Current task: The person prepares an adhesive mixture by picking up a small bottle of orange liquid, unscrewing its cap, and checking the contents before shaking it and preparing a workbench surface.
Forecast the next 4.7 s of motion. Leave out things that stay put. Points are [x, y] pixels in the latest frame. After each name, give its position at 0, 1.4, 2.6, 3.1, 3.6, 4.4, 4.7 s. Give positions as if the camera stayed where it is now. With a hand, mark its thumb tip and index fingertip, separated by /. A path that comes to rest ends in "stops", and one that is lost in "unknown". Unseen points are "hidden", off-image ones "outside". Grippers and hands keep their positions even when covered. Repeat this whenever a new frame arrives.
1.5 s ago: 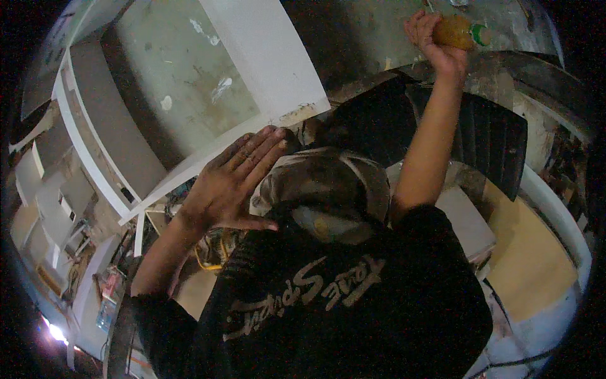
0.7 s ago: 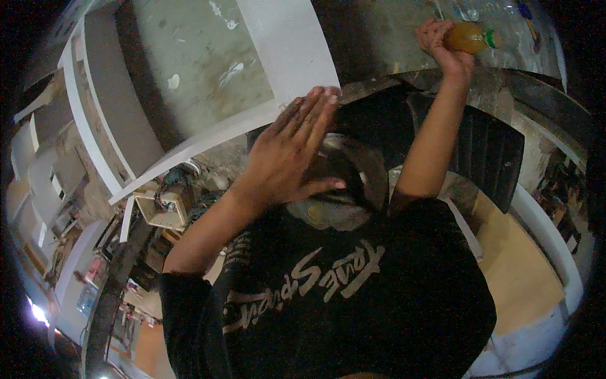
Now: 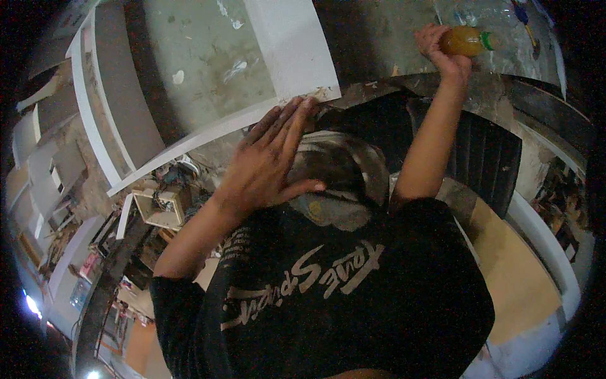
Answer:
bottle of orange liquid with green cap: [466, 41] [450, 39] stops
left hand: [324, 184]/[304, 102] [329, 162]/[316, 82] [192, 110]/[168, 82] [197, 106]/[170, 81] [194, 104]/[170, 84] [204, 105]/[174, 81] [208, 107]/[174, 79]
right hand: [459, 33]/[417, 24] [442, 49]/[423, 37] [298, 92]/[351, 1] [302, 88]/outside [315, 90]/[351, 6] [306, 88]/outside [324, 83]/outside

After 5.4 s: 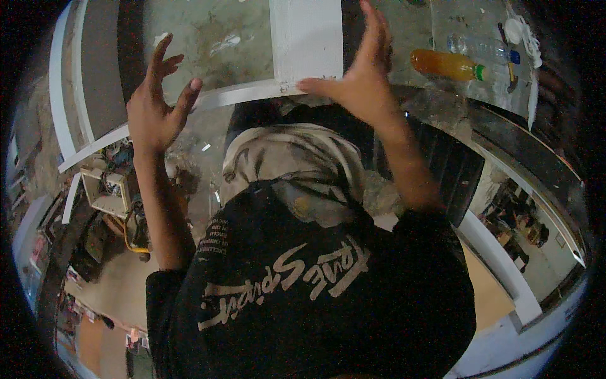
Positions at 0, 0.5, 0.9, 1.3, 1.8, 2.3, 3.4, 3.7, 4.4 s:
left hand: [204, 79]/[173, 34] [183, 81]/[157, 41] [188, 75]/[162, 40] [190, 72]/[161, 41] [180, 75]/[155, 46] [176, 75]/[154, 44] [212, 65]/[190, 44] [289, 84]/[249, 19] [300, 85]/outside
right hand: [307, 84]/[371, 5] [312, 88]/[382, 13] [316, 89]/[381, 18] [301, 88]/[360, 9] [324, 90]/[389, 21] [322, 89]/[392, 38] [340, 67]/[367, 53] [375, 68]/[387, 57] [434, 63]/[413, 42]

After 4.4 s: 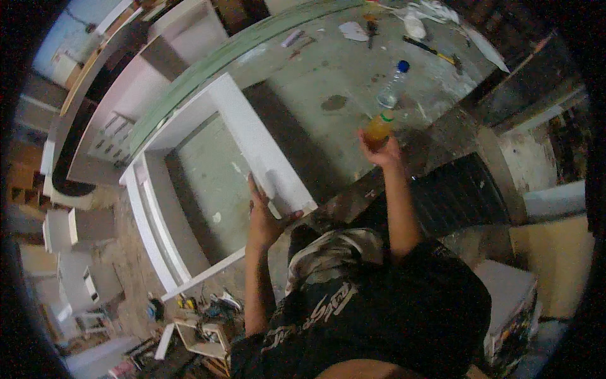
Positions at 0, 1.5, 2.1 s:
left hand: [302, 212]/[244, 178] [322, 218]/[267, 186] [309, 229]/[258, 194]
right hand: [390, 126]/[367, 127] [391, 125]/[390, 130] [392, 143]/[372, 143]

